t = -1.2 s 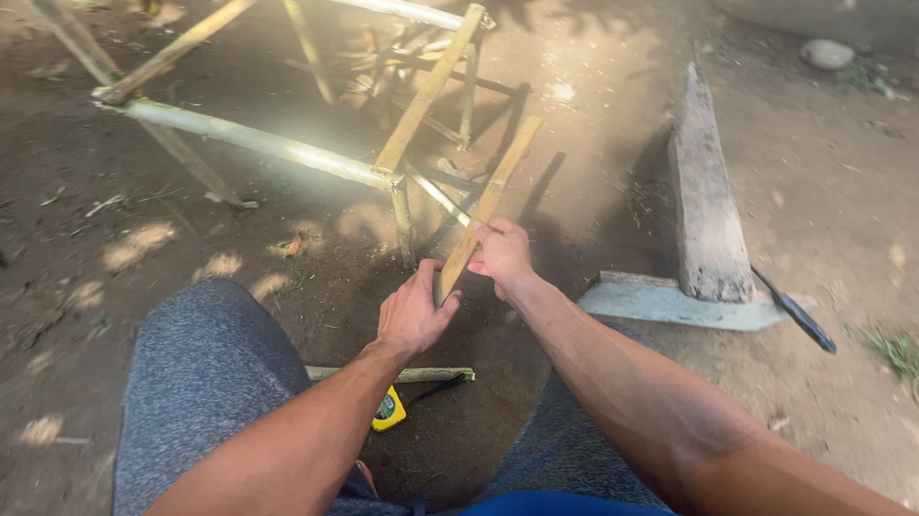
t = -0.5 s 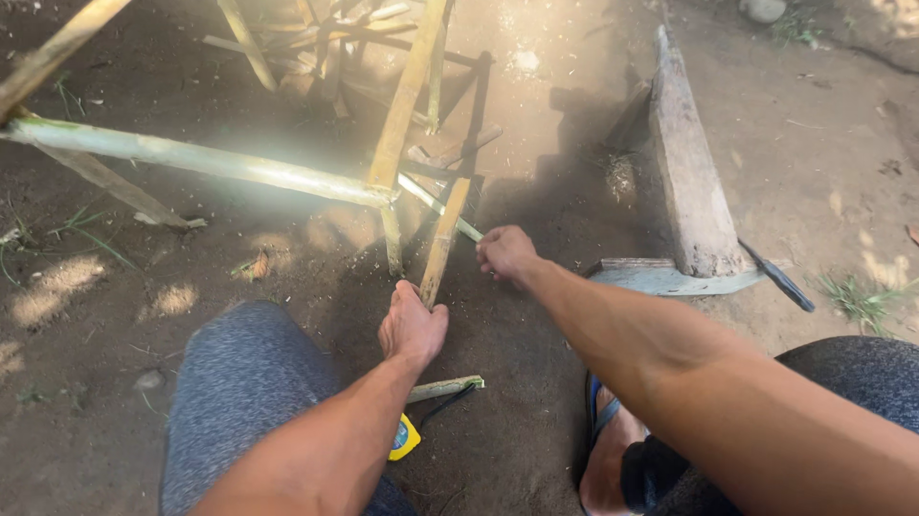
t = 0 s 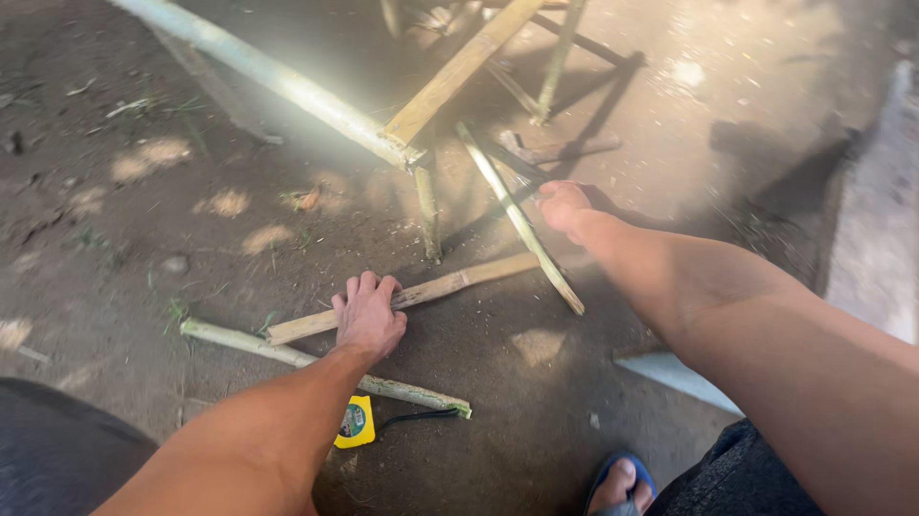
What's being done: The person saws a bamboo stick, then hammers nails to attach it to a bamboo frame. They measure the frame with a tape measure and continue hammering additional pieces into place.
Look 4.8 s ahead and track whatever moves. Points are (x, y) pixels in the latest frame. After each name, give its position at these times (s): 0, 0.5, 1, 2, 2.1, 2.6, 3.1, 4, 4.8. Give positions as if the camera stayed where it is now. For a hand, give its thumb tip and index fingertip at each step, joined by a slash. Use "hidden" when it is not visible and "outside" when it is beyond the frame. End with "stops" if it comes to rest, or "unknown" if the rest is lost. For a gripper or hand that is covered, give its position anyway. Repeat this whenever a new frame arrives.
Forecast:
flat tan bamboo slat: (409, 297) (403, 304) (400, 311) (398, 307) (398, 307) (398, 307) (398, 307) (410, 318) (421, 316)
claw hammer with wooden handle: (561, 151) (575, 187) (601, 251) (641, 343) (651, 335) (701, 328) (690, 339) (643, 406) (714, 417)
left hand: (398, 320)/(399, 292) (414, 326)/(402, 284) (449, 305)/(441, 274) (506, 243)/(508, 227) (515, 239)/(518, 227) (558, 217)/(541, 216) (548, 203)/(534, 203) (513, 285)/(509, 284) (546, 277)/(545, 273)
right hand: (541, 206)/(544, 195) (522, 191)/(526, 189) (550, 203)/(555, 201) (529, 267)/(531, 275) (546, 265)/(544, 274) (571, 300)/(566, 304) (562, 302)/(562, 309) (570, 308)/(565, 313) (578, 299)/(572, 306)

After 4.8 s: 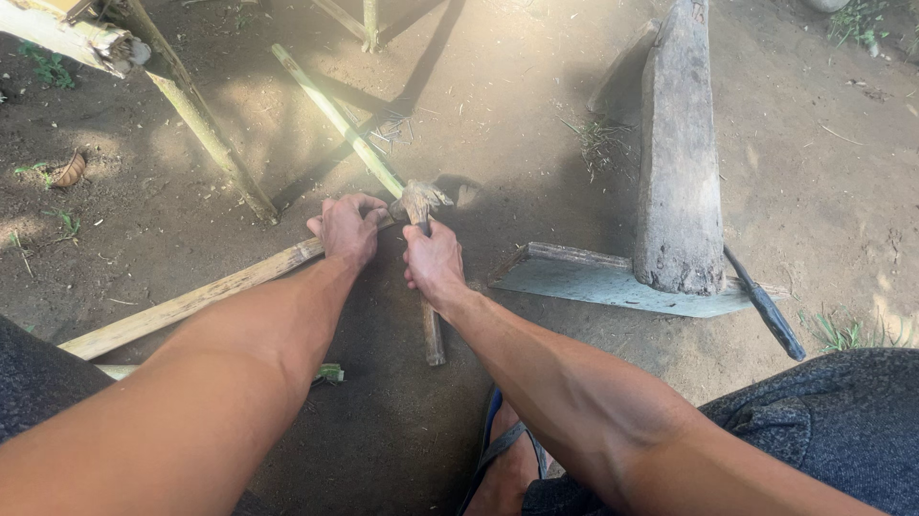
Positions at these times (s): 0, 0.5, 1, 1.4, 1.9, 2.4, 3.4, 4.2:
claw hammer with wooden handle: (428, 272) (431, 258) (431, 254) (425, 228) (429, 250) (434, 260) (434, 244) (438, 277)
left hand: (385, 215)/(384, 211) (384, 220)/(383, 214) (386, 218)/(385, 211) (385, 216)/(383, 210) (383, 217)/(383, 213) (383, 218)/(381, 213) (381, 223)/(367, 207) (363, 200)/(359, 193)
right hand: (409, 227)/(408, 237) (396, 206)/(408, 211) (396, 200)/(407, 205) (400, 174)/(410, 185) (392, 195)/(409, 204) (394, 201)/(411, 213) (402, 204)/(417, 217) (408, 222)/(414, 248)

